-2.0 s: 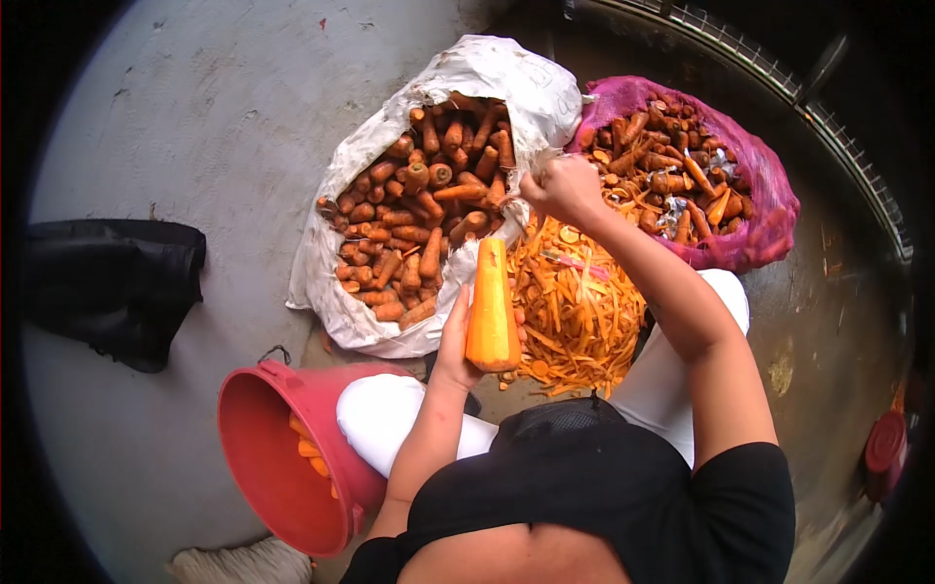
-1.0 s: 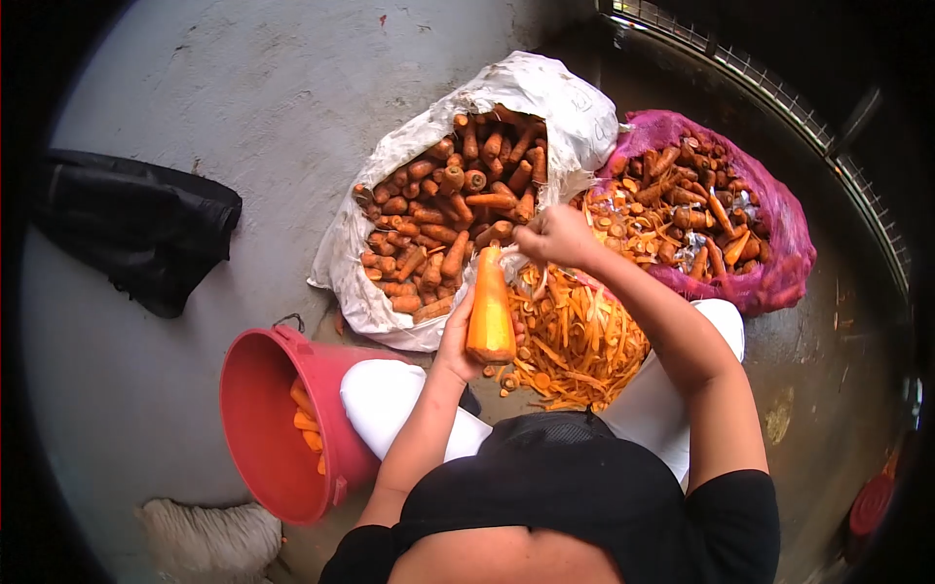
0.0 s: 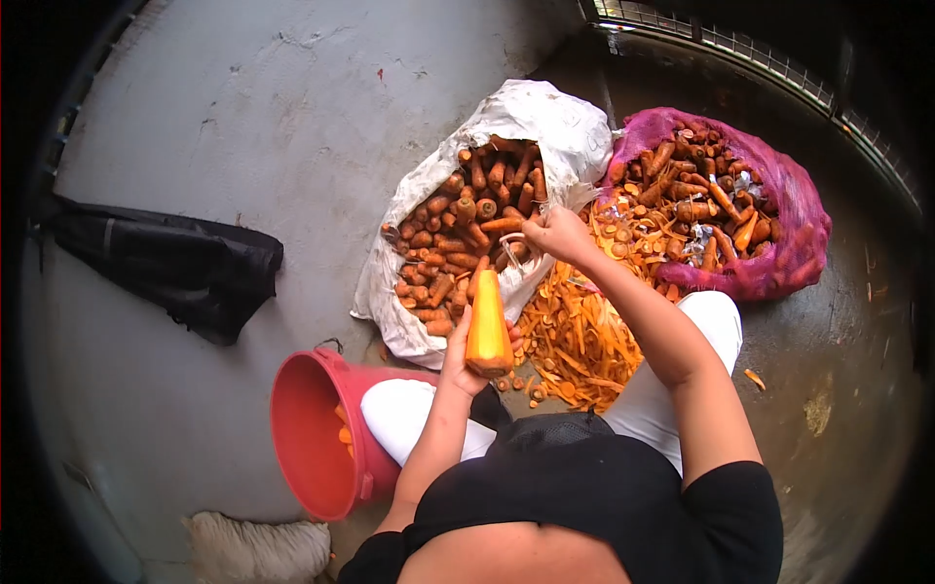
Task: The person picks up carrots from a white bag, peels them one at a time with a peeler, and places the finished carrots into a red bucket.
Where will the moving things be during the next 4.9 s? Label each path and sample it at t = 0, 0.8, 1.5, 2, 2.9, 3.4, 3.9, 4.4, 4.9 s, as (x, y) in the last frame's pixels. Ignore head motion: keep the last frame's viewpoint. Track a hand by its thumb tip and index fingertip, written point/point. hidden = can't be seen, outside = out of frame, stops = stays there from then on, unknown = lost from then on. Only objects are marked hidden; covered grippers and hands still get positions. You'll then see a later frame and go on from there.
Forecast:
large peeled carrot: (488, 324) (514, 346) (512, 333) (514, 333) (505, 326) (503, 329) (512, 336) (510, 327) (516, 336)
pale pink Y-shaped peeler: (517, 244) (567, 243) (523, 349) (528, 264) (527, 253) (520, 304) (526, 285) (521, 299) (524, 263)
left hand: (463, 307)/(498, 304) (495, 322)/(527, 327) (494, 309)/(524, 311) (497, 312)/(526, 314) (484, 308)/(521, 309) (482, 313)/(518, 308) (498, 316)/(530, 313) (490, 311)/(523, 303) (498, 317)/(534, 318)
right hand: (524, 225)/(538, 246) (570, 215)/(584, 230) (512, 309)/(532, 315) (540, 243)/(556, 257) (544, 234)/(556, 255) (532, 275)/(548, 290) (536, 256)/(550, 270) (527, 269)/(541, 288) (535, 242)/(553, 259)

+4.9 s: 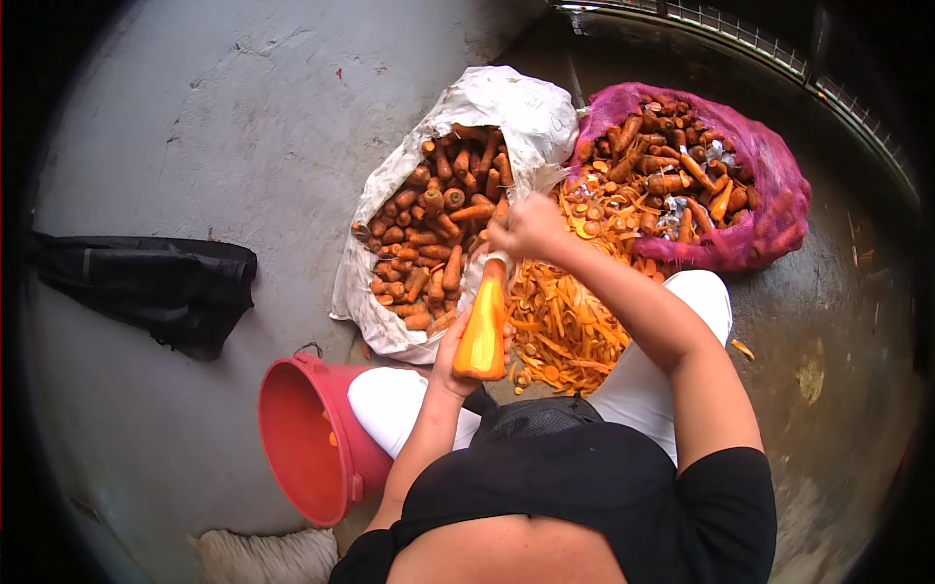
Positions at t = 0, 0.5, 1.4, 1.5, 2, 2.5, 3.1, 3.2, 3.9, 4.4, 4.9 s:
large peeled carrot: (484, 324) (474, 317) (460, 309) (463, 308) (483, 322) (465, 313) (469, 329) (472, 327) (444, 310) (453, 320) (455, 309)
pale pink Y-shaped peeler: (486, 250) (482, 302) (480, 246) (470, 288) (486, 246) (464, 288) (465, 281) (507, 226) (560, 301) stops
red-handled knife: (567, 271) (567, 271) (567, 271) (567, 271) (567, 271) (567, 271) (567, 271) (567, 271) (567, 262) (567, 257) (518, 290)
left hand: (464, 307)/(501, 304) (450, 300)/(485, 294) (442, 298)/(484, 288) (445, 296)/(479, 288) (465, 305)/(504, 303) (441, 300)/(477, 294) (448, 307)/(477, 304) (452, 313)/(487, 309) (423, 304)/(449, 298) (442, 308)/(458, 308) (452, 305)/(461, 295)
right hand: (495, 227)/(516, 243) (478, 272)/(500, 287) (495, 229)/(505, 247) (473, 264)/(494, 282) (496, 222)/(513, 243) (469, 262)/(490, 276) (468, 256)/(487, 266) (518, 203)/(535, 216) (560, 269)/(569, 260) (555, 252)/(564, 253) (495, 264)/(500, 275)

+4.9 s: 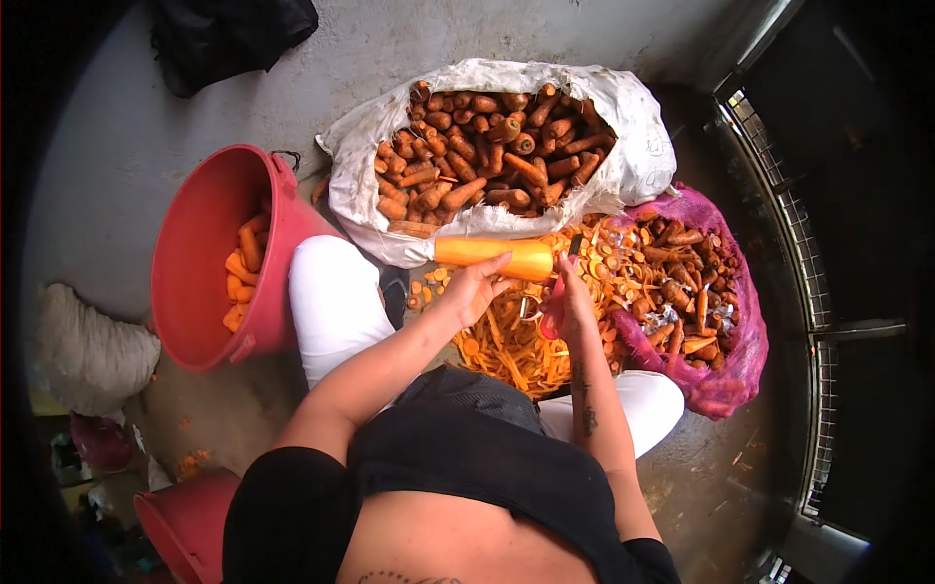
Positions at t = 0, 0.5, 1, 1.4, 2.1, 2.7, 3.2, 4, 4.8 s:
large peeled carrot: (497, 257) (498, 292) (487, 308) (461, 271) (463, 267) (462, 271) (455, 268) (455, 269) (460, 275)
red-handled knife: (560, 289) (564, 301) (559, 292) (565, 302) (510, 296) (507, 295) (506, 290) (510, 285) (509, 293)
left hand: (502, 253)/(509, 248) (418, 255)/(512, 275) (511, 330)/(516, 301) (463, 288)/(469, 247) (454, 278)/(472, 245) (454, 277)/(473, 249) (451, 270)/(470, 247) (453, 275)/(475, 251) (457, 285)/(474, 258)
right hand: (565, 255)/(551, 262) (571, 271)/(553, 269) (543, 276)/(540, 259) (548, 301)/(554, 291) (512, 302)/(508, 309) (507, 301)/(507, 313) (505, 296)/(503, 305) stops

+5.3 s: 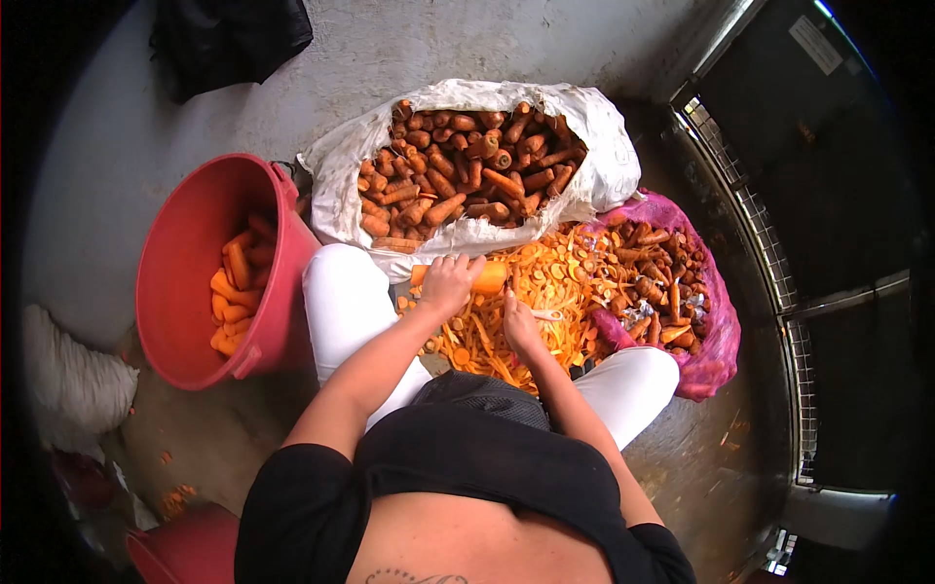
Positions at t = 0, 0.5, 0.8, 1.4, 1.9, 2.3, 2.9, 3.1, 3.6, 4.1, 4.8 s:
large peeled carrot: (463, 276) (463, 284) (465, 279) (467, 278) (472, 281) (481, 282) (479, 288) (485, 287) (495, 289) (508, 280) (493, 272)
red-handled knife: (508, 293) (506, 295) (505, 293) (505, 295) (509, 298) (516, 299) (520, 296) (525, 293) (540, 303) (550, 299) (540, 286)
left hand: (460, 286)/(478, 260) (460, 295)/(472, 272) (462, 287)/(478, 262) (461, 285)/(478, 260) (467, 285)/(481, 268) (474, 288)/(483, 270) (482, 302)/(486, 281) (485, 301)/(492, 289) (487, 303)/(505, 293) (521, 300)/(503, 263) (495, 290)/(493, 260)
right hand: (512, 289)/(500, 311) (509, 291)/(502, 310) (508, 291)/(503, 308) (508, 292)/(502, 306) (512, 296)/(504, 312) (519, 298)/(511, 313) (522, 302)/(523, 314) (527, 300)/(528, 312) (545, 298)/(545, 301) (536, 295)/(545, 283) (542, 291)/(533, 294)

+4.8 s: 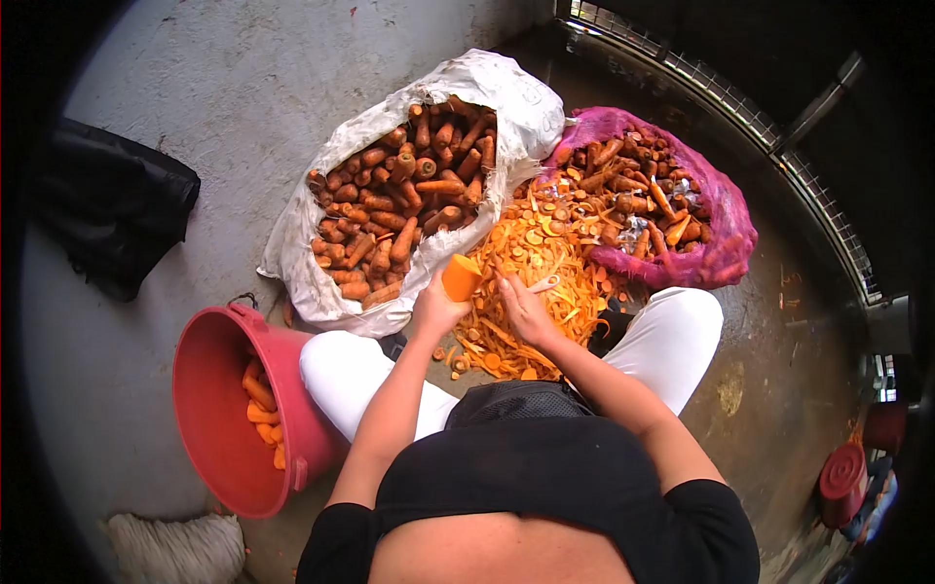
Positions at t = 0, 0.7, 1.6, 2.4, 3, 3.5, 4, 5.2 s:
large peeled carrot: (457, 286) (457, 289) (450, 297) (456, 310) (465, 297) (466, 299) (475, 309) (466, 298)
red-handled knife: (503, 277) (491, 289) (509, 272) (520, 286) (497, 294) (497, 289) (537, 287) (505, 273)
left hand: (468, 301)/(451, 275) (470, 302)/(456, 272) (465, 301)/(462, 274) (448, 326)/(480, 304) (481, 319)/(489, 287) (479, 320)/(488, 290) (484, 334)/(492, 303) (478, 323)/(484, 289)
right hand: (504, 283)/(502, 287) (492, 292)/(495, 297) (511, 277)/(511, 271) (521, 282)/(528, 283) (502, 300)/(515, 299) (495, 295)/(511, 294) (534, 283)/(540, 289) (508, 279)/(519, 281)

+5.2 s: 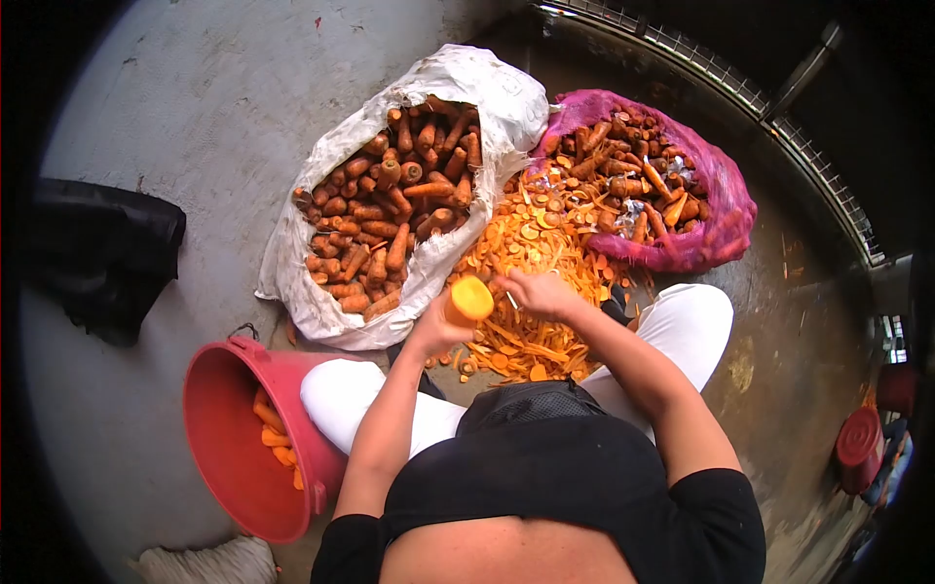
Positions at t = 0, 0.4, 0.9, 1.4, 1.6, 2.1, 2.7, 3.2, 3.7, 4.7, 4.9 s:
red-handled knife: (501, 279) (533, 263) (500, 296) (500, 297) (501, 291) (505, 292) (540, 268) (526, 262) (510, 276) (491, 289) (549, 274)
left hand: (479, 334)/(481, 299) (482, 326)/(485, 297) (471, 330)/(482, 302) (475, 329)/(484, 303) (483, 323)/(484, 291) (471, 341)/(493, 309) (474, 293)/(473, 278) (484, 305)/(447, 280) (456, 310)/(447, 280) (470, 313)/(451, 285) (476, 312)/(449, 285)
right hand: (505, 285)/(517, 285) (530, 265)/(530, 270) (510, 301)/(516, 300) (512, 303)/(519, 303) (513, 299)/(523, 300) (506, 298)/(519, 299) (541, 266)/(544, 291) (523, 260)/(516, 280) (509, 269)/(505, 283) (490, 291)/(495, 292) (543, 271)/(548, 276)

